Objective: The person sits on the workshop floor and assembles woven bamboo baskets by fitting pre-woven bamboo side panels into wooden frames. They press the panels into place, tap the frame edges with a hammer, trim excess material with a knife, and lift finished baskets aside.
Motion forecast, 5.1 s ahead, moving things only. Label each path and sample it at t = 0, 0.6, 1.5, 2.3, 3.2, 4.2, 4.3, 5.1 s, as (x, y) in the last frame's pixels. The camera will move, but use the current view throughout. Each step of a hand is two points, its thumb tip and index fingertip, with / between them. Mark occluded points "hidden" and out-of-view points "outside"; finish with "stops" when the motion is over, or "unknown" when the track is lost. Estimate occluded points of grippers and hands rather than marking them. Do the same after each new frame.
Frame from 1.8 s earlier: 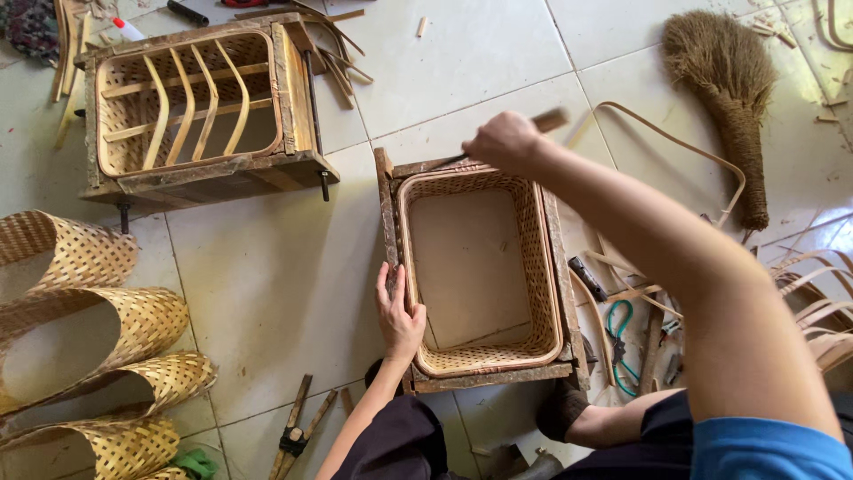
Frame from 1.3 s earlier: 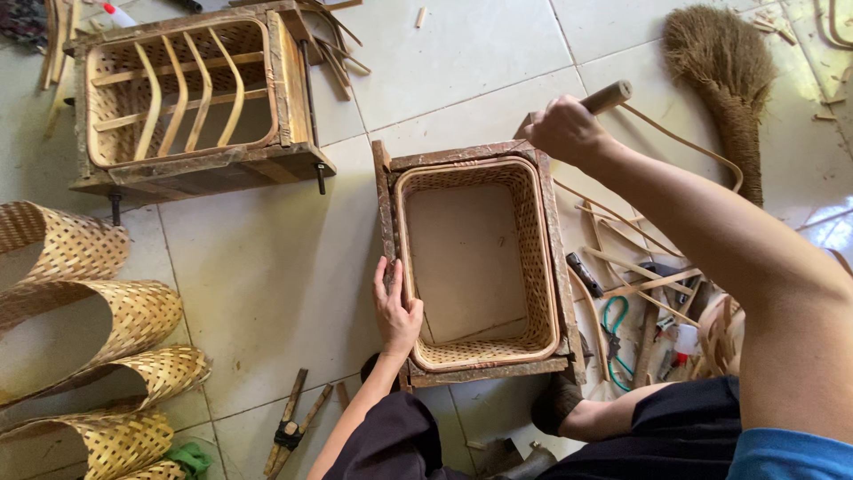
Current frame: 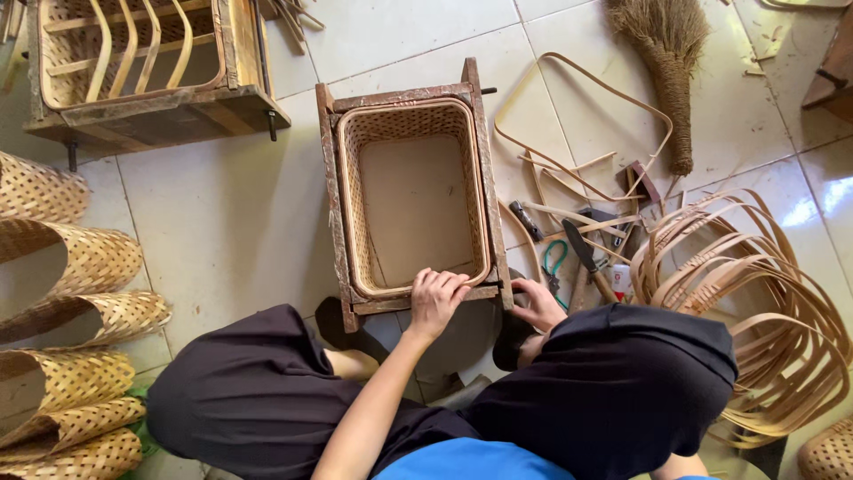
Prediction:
knife with wooden handle: (589, 263) (589, 263) (589, 263) (589, 263) (589, 263) (508, 184) (504, 168) (507, 122)
dark wooden mold frame: (414, 200) (414, 200) (417, 197) (421, 196) (414, 204) (352, 36) (345, 26) (325, 9)
rectangular woven bamboo basket: (413, 197) (413, 197) (415, 197) (421, 195) (412, 201) (390, 121) (385, 112) (367, 100)
left hand: (467, 288)/(463, 279) (472, 291)/(468, 281) (482, 286)/(479, 278) (472, 289)/(466, 280) (442, 309)/(442, 287) outside outside outside
right hand: (507, 308)/(503, 282) (510, 315)/(509, 272) (506, 312)/(506, 281) (513, 308)/(523, 271) (554, 278)/(567, 251) (506, 212)/(504, 182) (498, 192)/(497, 160) (490, 147)/(488, 109)

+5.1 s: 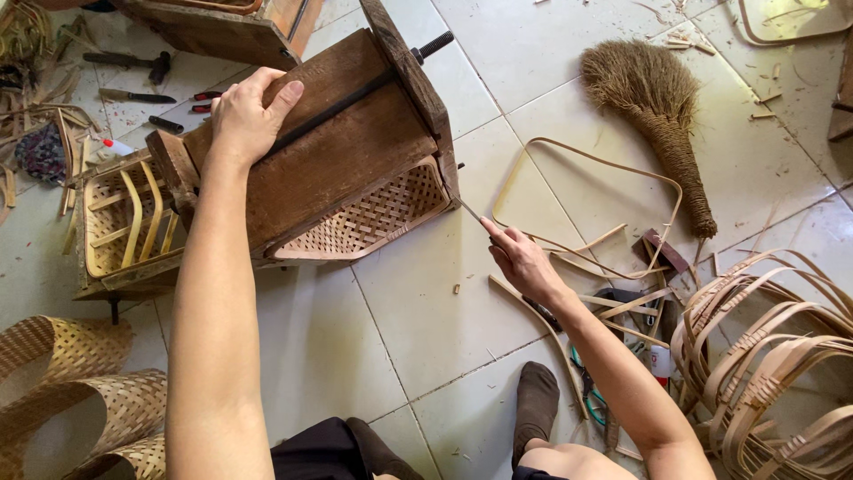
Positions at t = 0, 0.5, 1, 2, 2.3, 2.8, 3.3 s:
knife with wooden handle: (494, 236) (487, 255) (472, 256) (471, 245) (463, 267) (446, 266) (446, 264)
right hand: (487, 248)/(479, 214) (479, 257)/(472, 234) (466, 251)/(458, 234) (464, 251)/(465, 222) (458, 258)/(450, 249) (442, 258)/(429, 255) (438, 265)/(439, 257)

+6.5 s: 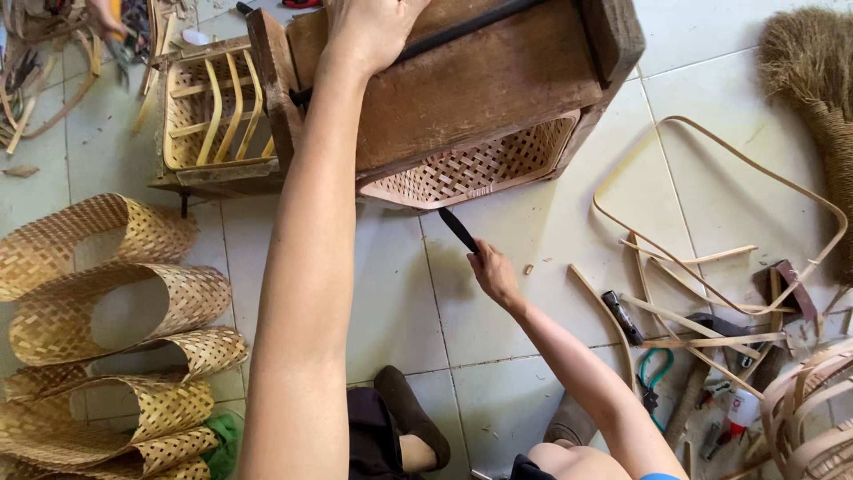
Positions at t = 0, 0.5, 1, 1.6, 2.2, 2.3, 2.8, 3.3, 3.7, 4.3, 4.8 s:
knife with wooden handle: (475, 248) (458, 270) (438, 273) (462, 286) (567, 287) (569, 281) (586, 295) (581, 294) (585, 287) (649, 352) (644, 399)
dark wooden mold frame: hidden hidden (454, 69) (453, 72) (455, 82) (452, 80) (454, 91) (459, 91) (459, 90) (474, 139) (505, 270)
rectangular woven bamboo basket: hidden hidden (478, 164) (481, 166) (482, 179) (474, 178) (475, 187) (478, 187) (476, 188) (479, 195) (482, 201)
right hand: (461, 244)/(465, 228) (451, 265)/(445, 263) (439, 264)/(420, 261) (456, 292)/(446, 283) (563, 270)/(534, 249) (562, 268)/(533, 247) (579, 273)/(549, 253) (571, 269)/(542, 249) (567, 267)/(555, 238) (636, 344)/(651, 326) (709, 319)/(624, 316)

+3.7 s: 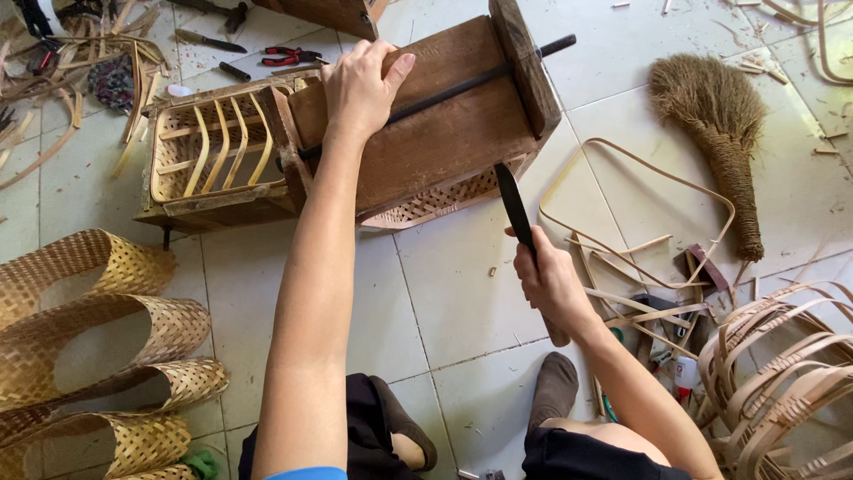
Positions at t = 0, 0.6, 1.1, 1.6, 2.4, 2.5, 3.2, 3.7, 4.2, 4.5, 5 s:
knife with wooden handle: (529, 251) (603, 335) (591, 348) stops
dark wooden mold frame: (420, 120) (434, 157) (469, 264) (468, 270) (453, 271) stops
rectangular woven bamboo basket: (440, 200) (443, 202) (445, 204) (460, 262) (451, 267) stops
left hand: (416, 56)/(392, 57) (440, 105)/(407, 99) (490, 267)/(459, 221) (503, 373)/(481, 340) (398, 317)/(379, 291) (397, 319)/(384, 292) (511, 365)/(513, 350) (511, 361)/(515, 353) (513, 363)/(517, 353) (508, 360)/(514, 353) (444, 295)/(416, 264)
right hand: (518, 248)/(507, 227) (594, 333)/(604, 316) (638, 286)/(574, 296) (543, 364)/(541, 341) (504, 306)/(519, 258) (515, 300)/(512, 255) (565, 364)/(562, 361) (546, 392)/(553, 335) (539, 383)/(550, 339) (544, 381)/(554, 336) (540, 379)/(555, 343)

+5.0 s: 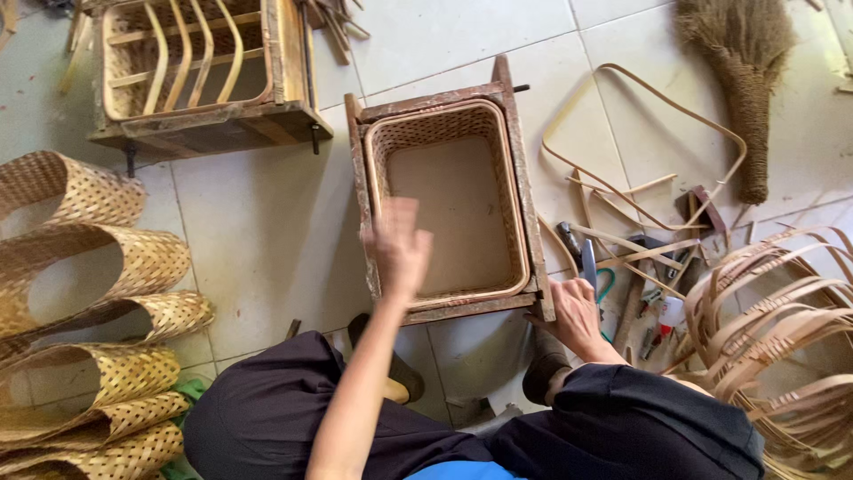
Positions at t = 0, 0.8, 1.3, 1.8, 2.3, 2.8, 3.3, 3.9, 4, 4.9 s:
left hand: (436, 233)/(408, 199) (383, 250)/(367, 214) (384, 247)/(364, 207) (387, 250)/(367, 207) (377, 248)/(357, 208) (499, 306)/(501, 278) (500, 302)/(506, 285) (490, 300)/(501, 292) (489, 300)/(501, 293) (388, 237)/(359, 203)
right hand: (529, 318)/(546, 284) (519, 246)/(507, 206) (527, 239)/(506, 206) (529, 245)/(529, 199) (505, 241)/(517, 204) (545, 307)/(537, 292) (549, 286)/(543, 266) (555, 324)/(545, 280) (536, 329)/(549, 274) (540, 225)/(554, 177)

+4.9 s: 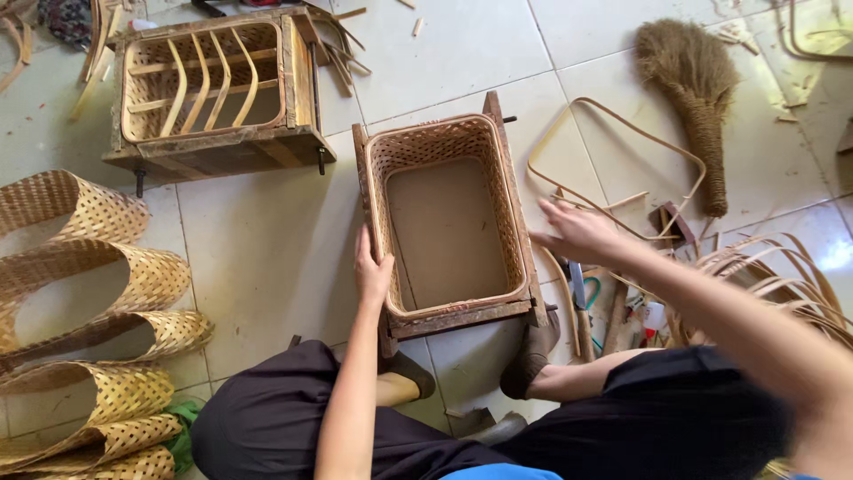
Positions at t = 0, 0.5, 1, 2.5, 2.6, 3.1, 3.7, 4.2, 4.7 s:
rectangular woven bamboo basket: (446, 217) (452, 217) (455, 216) (464, 237) (461, 237) (477, 211) (466, 286) (417, 305) (416, 305)
left hand: (387, 253)/(360, 221) (394, 255)/(376, 217) (394, 254)/(375, 215) (301, 228)/(303, 205) (303, 229)/(305, 205) (301, 223)/(296, 199) (316, 233)/(324, 223) (315, 220)/(326, 210) (323, 224)/(325, 217)
right hand: (530, 237)/(540, 194) (512, 227)/(517, 203) (514, 227)/(520, 217) (585, 161)/(552, 129) (586, 155)/(552, 123) (600, 134)/(563, 100) (572, 213)/(531, 185) (521, 275)/(479, 237) (520, 281)/(477, 239)

